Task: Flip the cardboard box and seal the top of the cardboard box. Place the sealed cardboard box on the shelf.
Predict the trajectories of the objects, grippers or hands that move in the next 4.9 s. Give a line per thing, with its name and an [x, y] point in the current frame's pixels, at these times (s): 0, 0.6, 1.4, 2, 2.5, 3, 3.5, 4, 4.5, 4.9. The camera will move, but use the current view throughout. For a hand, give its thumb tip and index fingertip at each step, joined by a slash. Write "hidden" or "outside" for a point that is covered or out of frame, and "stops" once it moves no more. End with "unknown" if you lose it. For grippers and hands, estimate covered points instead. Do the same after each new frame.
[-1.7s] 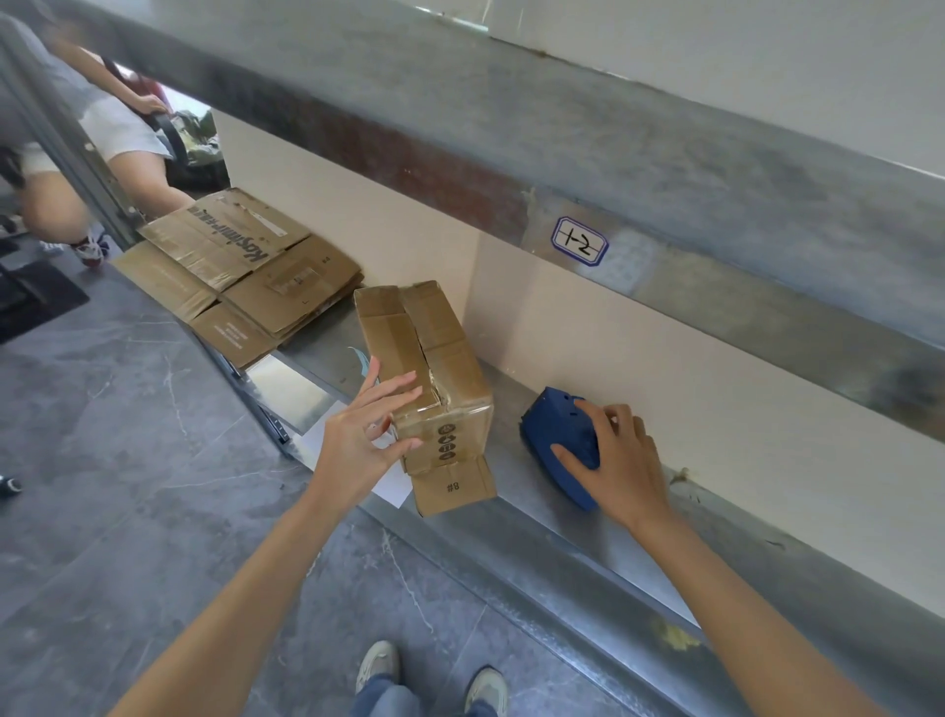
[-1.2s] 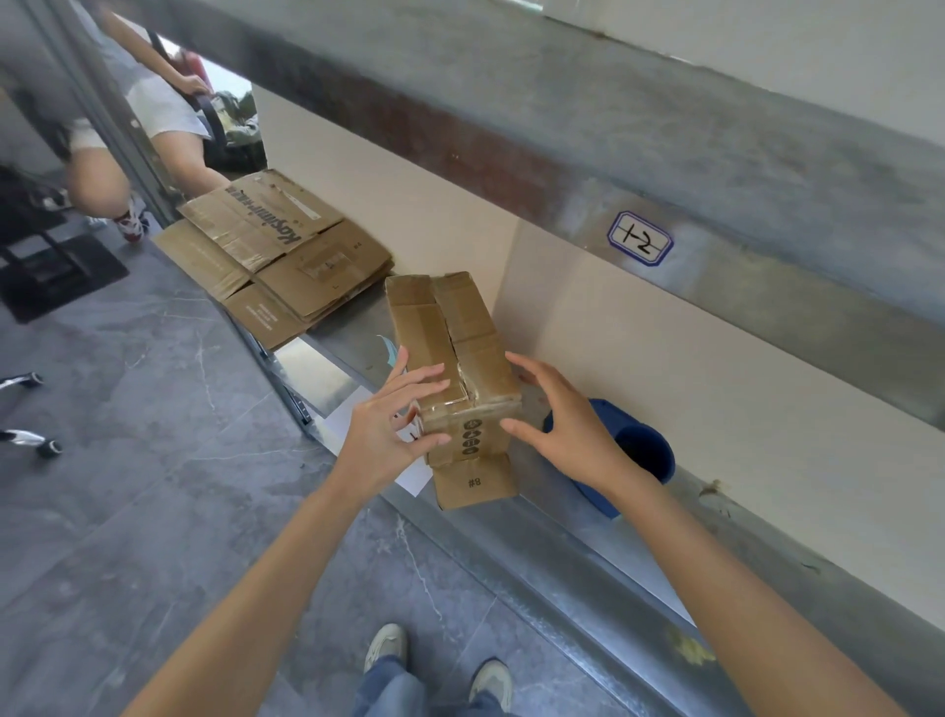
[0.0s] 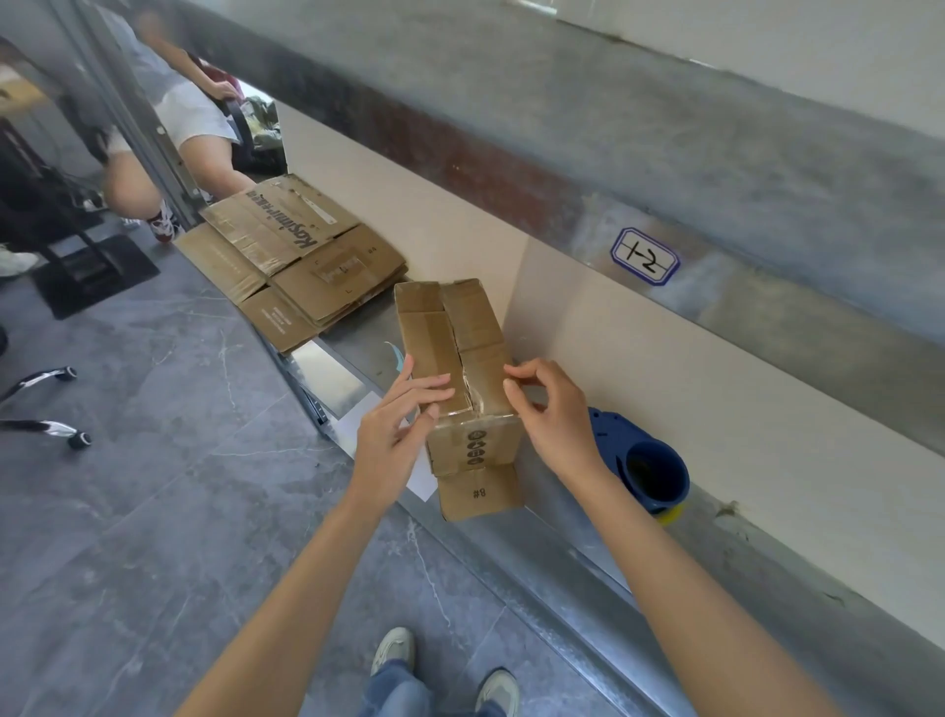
cardboard box with blue sticky note: [462, 384] [463, 384] [462, 383] [462, 384] [462, 384] [464, 383] [457, 380] [439, 375] [436, 360] [436, 355]
left hand: [437, 404]/[453, 393] [413, 421]/[452, 386] [425, 408]/[451, 389] [455, 434]/[449, 387] [459, 431]/[454, 386] [455, 428]/[453, 382] [455, 420]/[456, 382] [385, 332]/[395, 272] [400, 347]/[406, 288] [401, 366]/[409, 278]
right hand: [505, 381]/[506, 374] [534, 414]/[508, 367] [511, 386]/[508, 364] [506, 424]/[510, 362] [491, 424]/[513, 351] [485, 425]/[488, 358] [460, 423]/[459, 366] [452, 419]/[459, 366] [457, 399]/[532, 368] [440, 403]/[525, 355]

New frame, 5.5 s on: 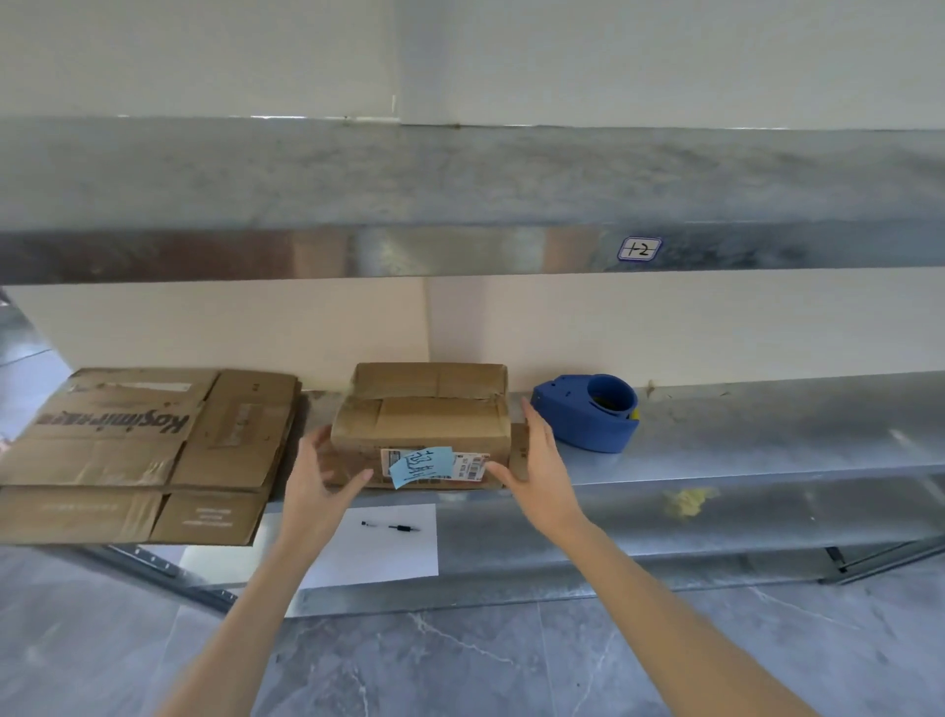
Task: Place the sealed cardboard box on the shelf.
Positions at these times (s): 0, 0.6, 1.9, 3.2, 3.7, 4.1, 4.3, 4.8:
cardboard box with blue sticky note: [424, 426] [401, 422] [398, 457] outside outside outside outside outside
left hand: [369, 472]/[331, 427] [339, 476]/[315, 432] [361, 505]/[304, 422] [944, 529]/[856, 411] outside outside outside outside
right hand: [485, 461]/[523, 395] [480, 453]/[505, 407] [465, 400]/[487, 399] outside outside outside outside outside

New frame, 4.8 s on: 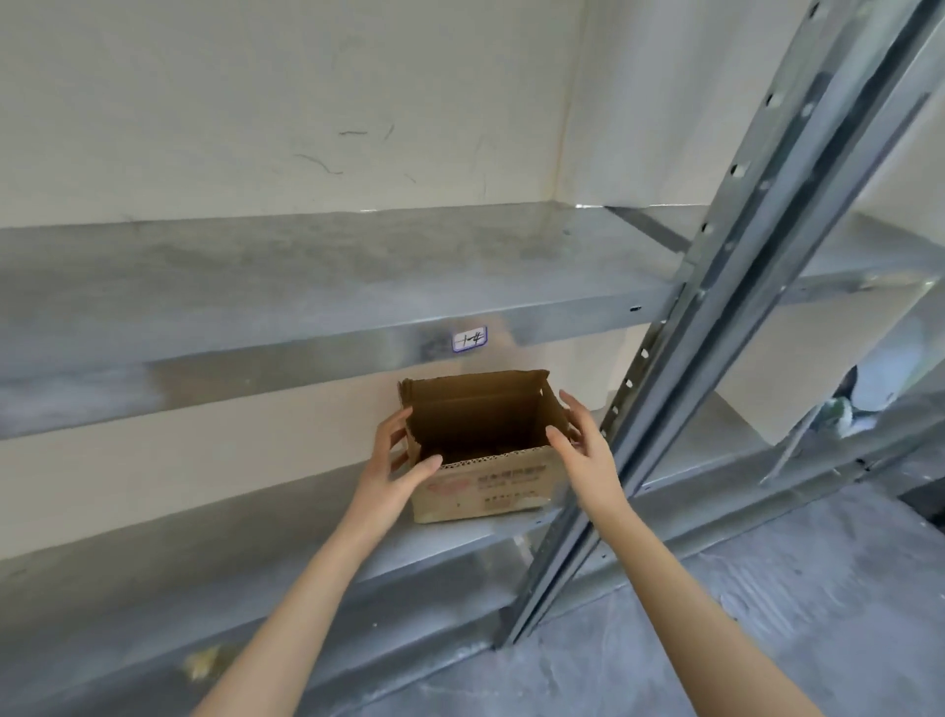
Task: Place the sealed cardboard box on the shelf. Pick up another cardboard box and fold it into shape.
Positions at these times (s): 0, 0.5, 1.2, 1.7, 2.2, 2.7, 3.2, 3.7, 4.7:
cardboard box with blue sticky note: [481, 446] [505, 441] [442, 483] hidden hidden hidden hidden hidden hidden
left hand: [441, 457]/[412, 408] [447, 437]/[422, 398] outside unknown
right hand: [548, 427]/[557, 391] [544, 402]/[540, 378] outside outside unknown

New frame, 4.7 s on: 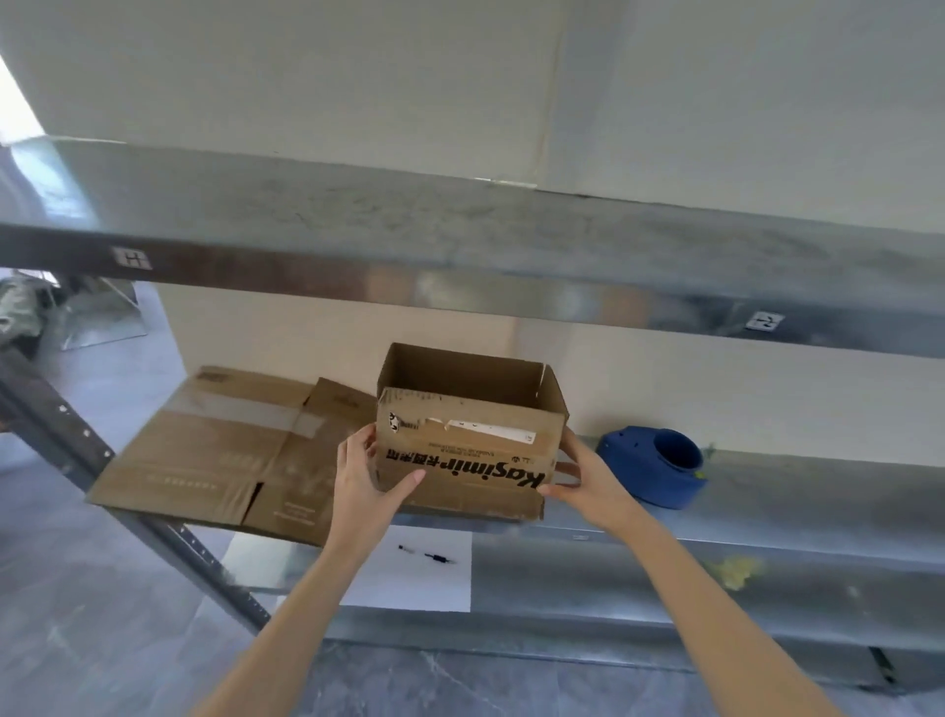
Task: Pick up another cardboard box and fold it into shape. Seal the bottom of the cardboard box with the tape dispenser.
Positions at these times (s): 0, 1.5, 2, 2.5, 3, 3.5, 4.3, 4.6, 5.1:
blue tape dispenser: [653, 464] [653, 464] [653, 464] [639, 461] [638, 464] [639, 447] [508, 388] [485, 403] [474, 405]
Kasimir printed cardboard box: [468, 439] [481, 449] [482, 446] [486, 445] [487, 447] [490, 445] [476, 460] [474, 467] [478, 469]
left hand: [423, 473]/[385, 427] [424, 445]/[411, 373] [435, 438]/[432, 403] [492, 435]/[488, 397] [499, 437]/[495, 412] [496, 430]/[495, 407] [422, 436]/[421, 406] [427, 426]/[429, 401] [408, 393]/[435, 369]
right hand: [537, 489]/[544, 422] [537, 448]/[547, 379] [540, 445]/[535, 413] [638, 472]/[639, 425] [641, 487]/[632, 426] [635, 471]/[626, 408] [504, 419]/[501, 340] [482, 434]/[471, 359] [475, 442]/[451, 368]

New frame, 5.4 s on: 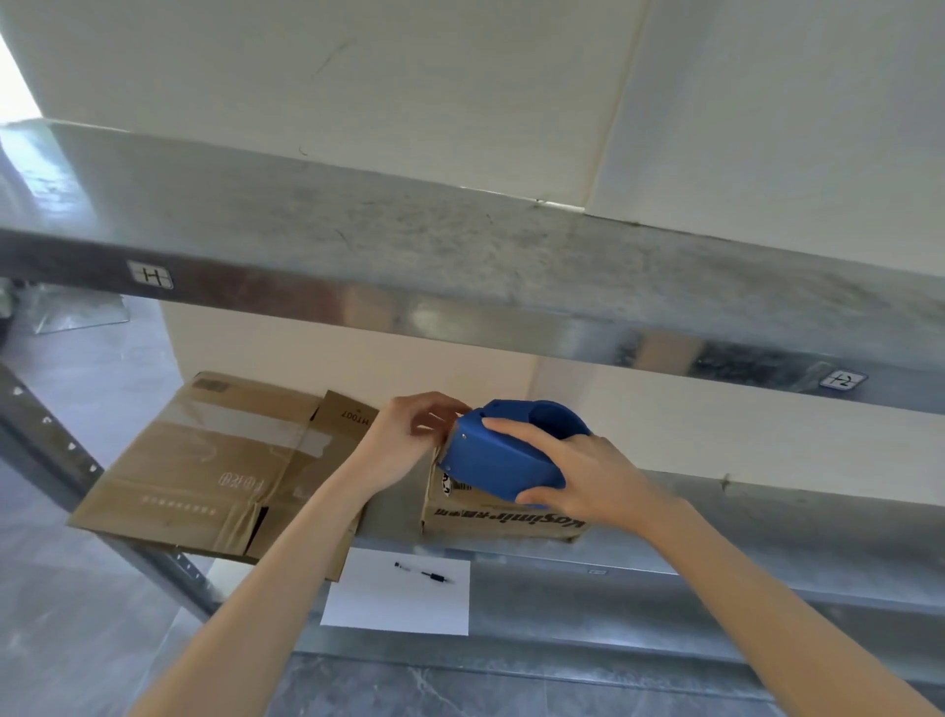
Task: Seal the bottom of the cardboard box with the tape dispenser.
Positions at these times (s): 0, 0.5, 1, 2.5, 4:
blue tape dispenser: [511, 449] [540, 452] [566, 455] [541, 446] [532, 447]
left hand: [432, 432]/[469, 412] [414, 421]/[427, 392] [440, 432]/[438, 388] [428, 450]/[412, 429] [424, 462]/[431, 444]
right hand: [511, 492]/[495, 415] [540, 474]/[517, 401] [559, 477]/[536, 409] [514, 451]/[491, 412] [511, 453]/[491, 415]

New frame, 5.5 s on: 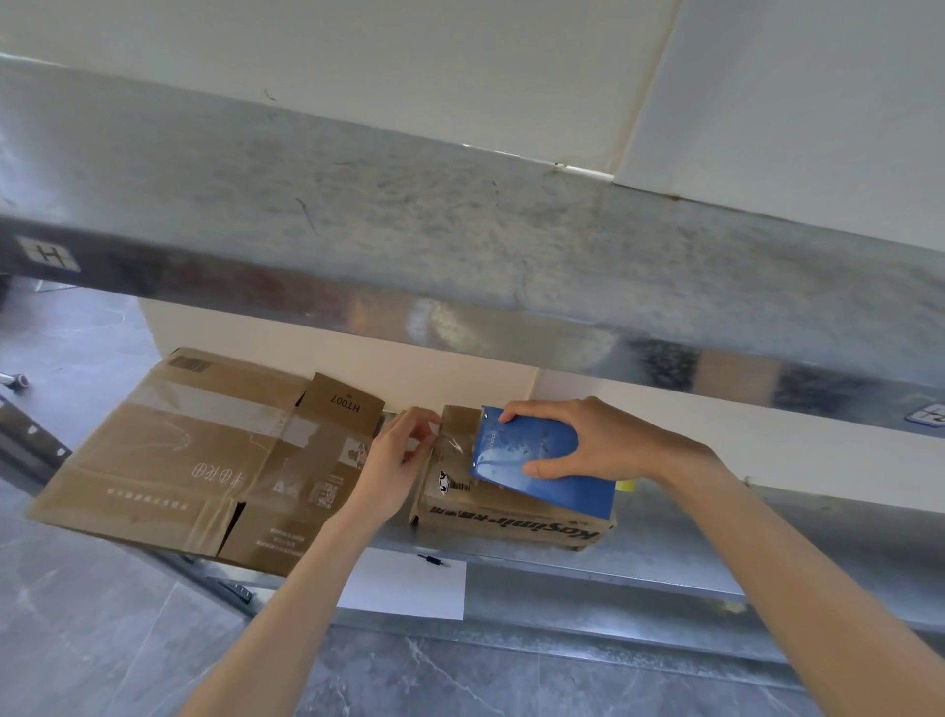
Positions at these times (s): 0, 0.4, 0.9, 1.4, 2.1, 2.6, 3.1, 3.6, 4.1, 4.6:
blue tape dispenser: [542, 463] [541, 463] [539, 464] [548, 461] [632, 470] [648, 483] [702, 492] [767, 511] [687, 508] [652, 519]
Kasimir printed cardboard box: [506, 501] [505, 499] [510, 500] [525, 500] [545, 491] [543, 486] [561, 487] [566, 483] [559, 484] [552, 492]
left hand: [423, 440]/[440, 425] [426, 435]/[452, 409] [489, 515]/[474, 421] [504, 515]/[477, 411] [500, 520]/[480, 411] [496, 529]/[495, 415] [493, 530]/[501, 420] [486, 528]/[496, 419] [486, 530]/[493, 422] [495, 539]/[501, 426]
right hand: [522, 463]/[497, 417] [521, 460]/[498, 416] [516, 461]/[499, 413] [522, 458]/[503, 407] [615, 470]/[588, 422] [631, 485]/[603, 436] [694, 493]/[656, 443] [763, 514]/[716, 464] [663, 505]/[643, 458] [626, 510]/[619, 464]

